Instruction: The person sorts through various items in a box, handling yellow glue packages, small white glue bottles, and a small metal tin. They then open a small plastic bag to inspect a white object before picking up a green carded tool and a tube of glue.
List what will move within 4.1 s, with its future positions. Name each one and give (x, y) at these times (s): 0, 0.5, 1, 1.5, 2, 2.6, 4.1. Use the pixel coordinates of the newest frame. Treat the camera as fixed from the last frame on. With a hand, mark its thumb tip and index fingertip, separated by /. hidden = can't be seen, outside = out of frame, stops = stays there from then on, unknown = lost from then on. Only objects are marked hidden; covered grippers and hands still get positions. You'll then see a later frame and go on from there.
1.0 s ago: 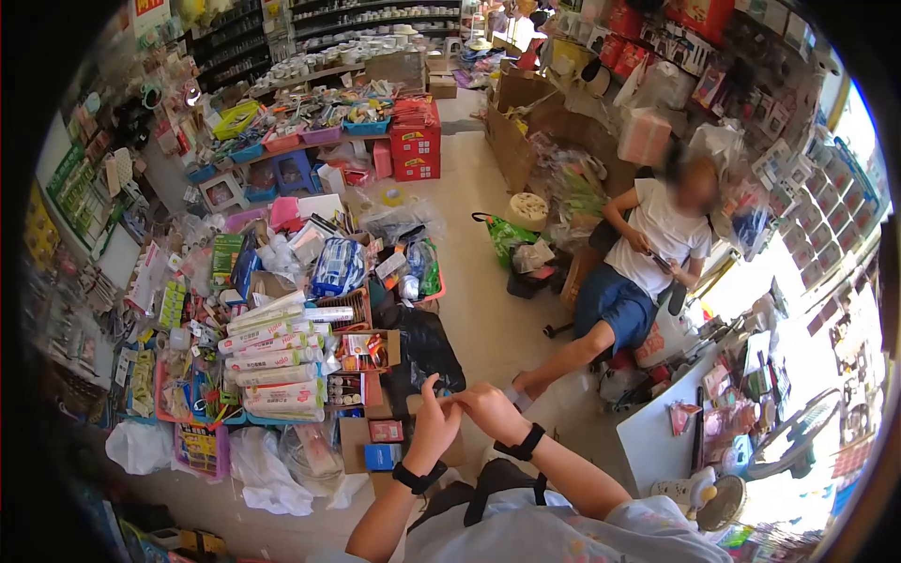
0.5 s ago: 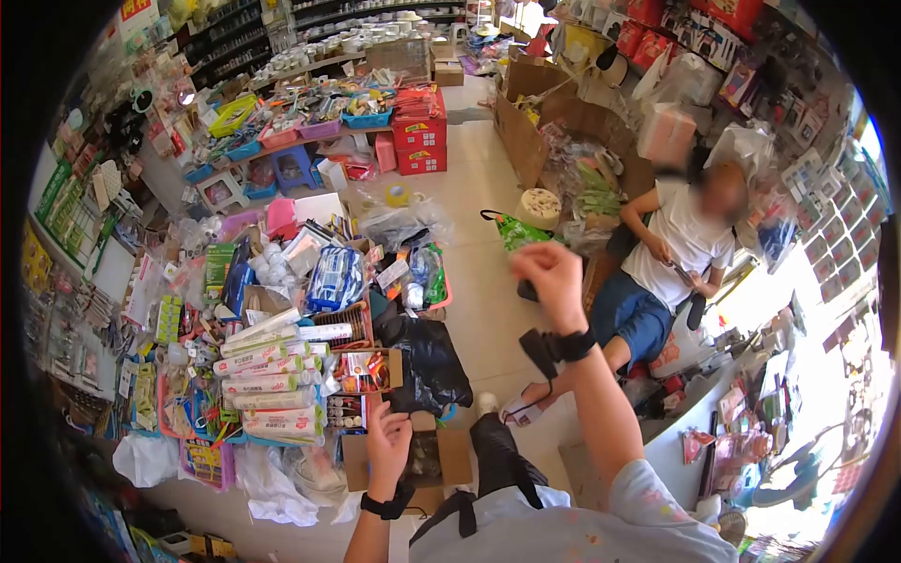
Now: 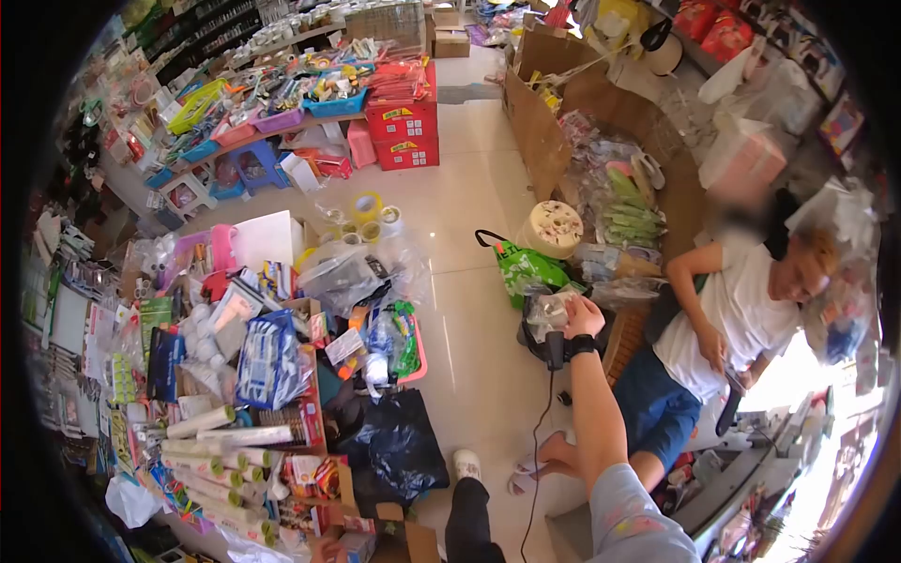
small pink wrapper scrap: (535, 418) (564, 328) hidden hidden hidden hidden hidden
left hand: (342, 552)/(331, 540) (358, 534)/(350, 533) outside outside outside outside outside
right hand: (574, 297)/(578, 295) (573, 334)/(573, 335) outside unknown

